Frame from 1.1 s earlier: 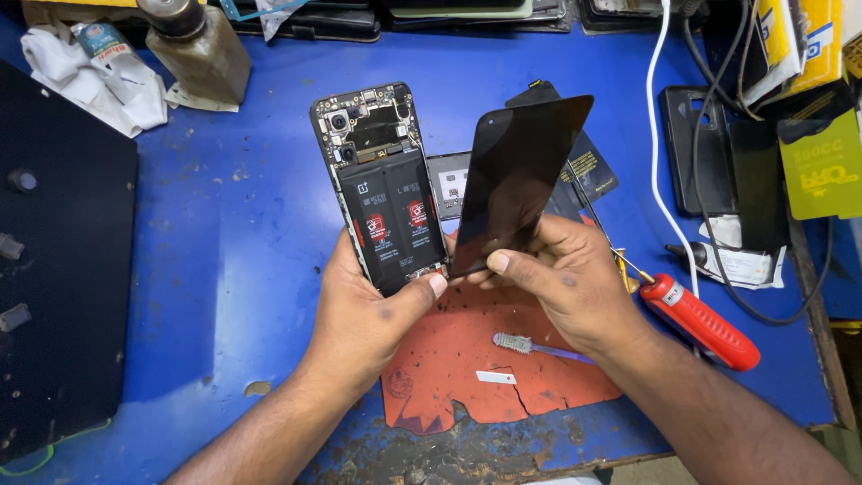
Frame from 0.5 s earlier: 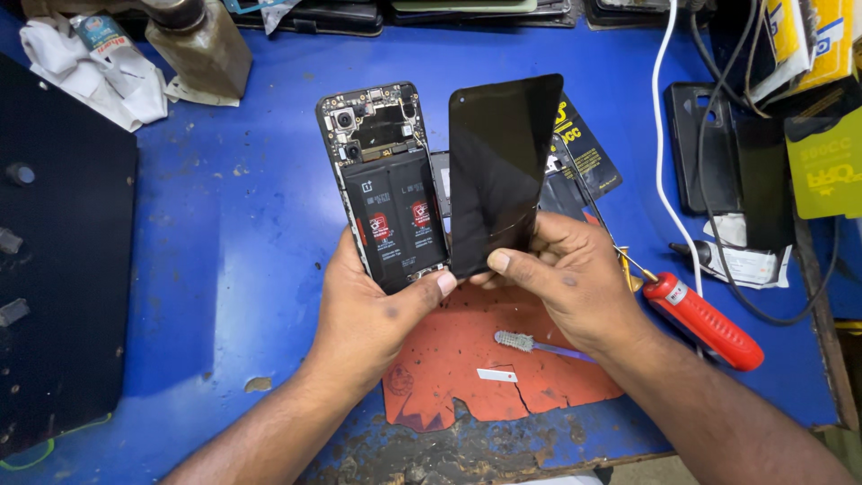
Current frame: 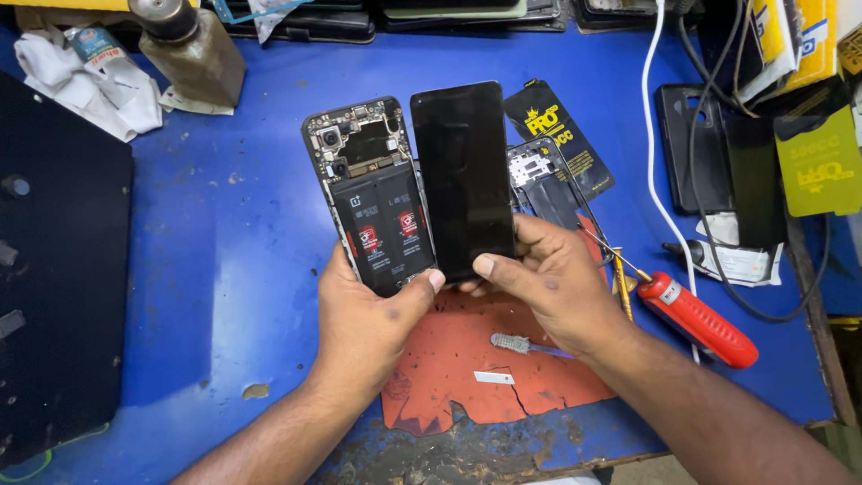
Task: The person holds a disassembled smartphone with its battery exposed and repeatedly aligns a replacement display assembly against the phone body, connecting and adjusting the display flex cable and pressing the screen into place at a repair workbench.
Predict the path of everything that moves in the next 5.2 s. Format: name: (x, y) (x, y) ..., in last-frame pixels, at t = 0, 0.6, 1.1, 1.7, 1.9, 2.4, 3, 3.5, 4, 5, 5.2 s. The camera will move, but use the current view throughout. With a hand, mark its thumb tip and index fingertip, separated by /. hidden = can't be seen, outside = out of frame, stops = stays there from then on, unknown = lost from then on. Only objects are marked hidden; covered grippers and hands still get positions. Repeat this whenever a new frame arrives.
opened smartphone body with exposed battery: (372, 197) (378, 197) (387, 199) (456, 245) (468, 253) (428, 225) (426, 234) (435, 234) (434, 236) (390, 202) (430, 229)
black replacement display with flex cable: (463, 182) (467, 182) (475, 192) (517, 251) (516, 263) (496, 235) (483, 231) (488, 231) (488, 225) (594, 154) (627, 134)
left hand: (434, 274)/(407, 241) (439, 278)/(414, 242) (446, 278)/(422, 243) (484, 321)/(470, 289) (482, 326)/(475, 293) (460, 305)/(448, 263) (438, 254)/(451, 251) (436, 246)/(455, 258) (429, 242)/(452, 259) (397, 233)/(417, 227) (427, 268)/(435, 258)
right hand: (482, 262)/(468, 237) (479, 274)/(470, 236) (522, 222)/(532, 165) (505, 230)/(503, 213) (507, 231)/(522, 220) (509, 252)/(517, 239) (490, 320)/(457, 303) (494, 316)/(456, 308) (475, 306)/(462, 304) (636, 176)/(636, 136) (707, 113)/(696, 89)

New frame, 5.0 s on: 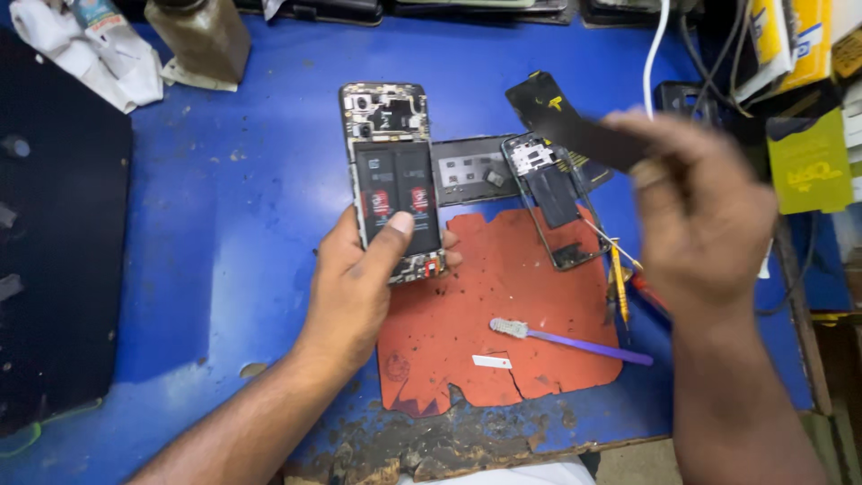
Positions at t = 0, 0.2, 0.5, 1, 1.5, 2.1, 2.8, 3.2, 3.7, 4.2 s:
opened smartphone body with exposed battery: (395, 183) (433, 213) (455, 272) (454, 276) (440, 281) stops
black replacement display with flex cable: (599, 140) (632, 122) (625, 126) (554, 137) (456, 170) (406, 223) (416, 224) (450, 182) (589, 114) (591, 123)
red-handled screwdriver: (655, 296) (655, 296) (655, 296) (655, 296) (655, 296) (655, 296) (655, 296) (655, 296) (670, 312) (692, 326)
left hand: (402, 214)/(420, 209) (429, 250)/(436, 242) (443, 304)/(439, 276) (440, 315)/(423, 256) (422, 232)/(427, 213) (336, 184)/(359, 204) (297, 168)/(353, 201) (348, 185)/(366, 164) (309, 179)/(327, 191) unknown
right hand: (638, 164)/(640, 125) (708, 105)/(699, 82) (710, 115)/(717, 84) (634, 149)/(650, 127) (545, 196)/(553, 187) (485, 273)/(485, 261) (487, 274)/(485, 260) (526, 233)/(524, 216) (636, 147)/(636, 132) (700, 266)/(701, 227)

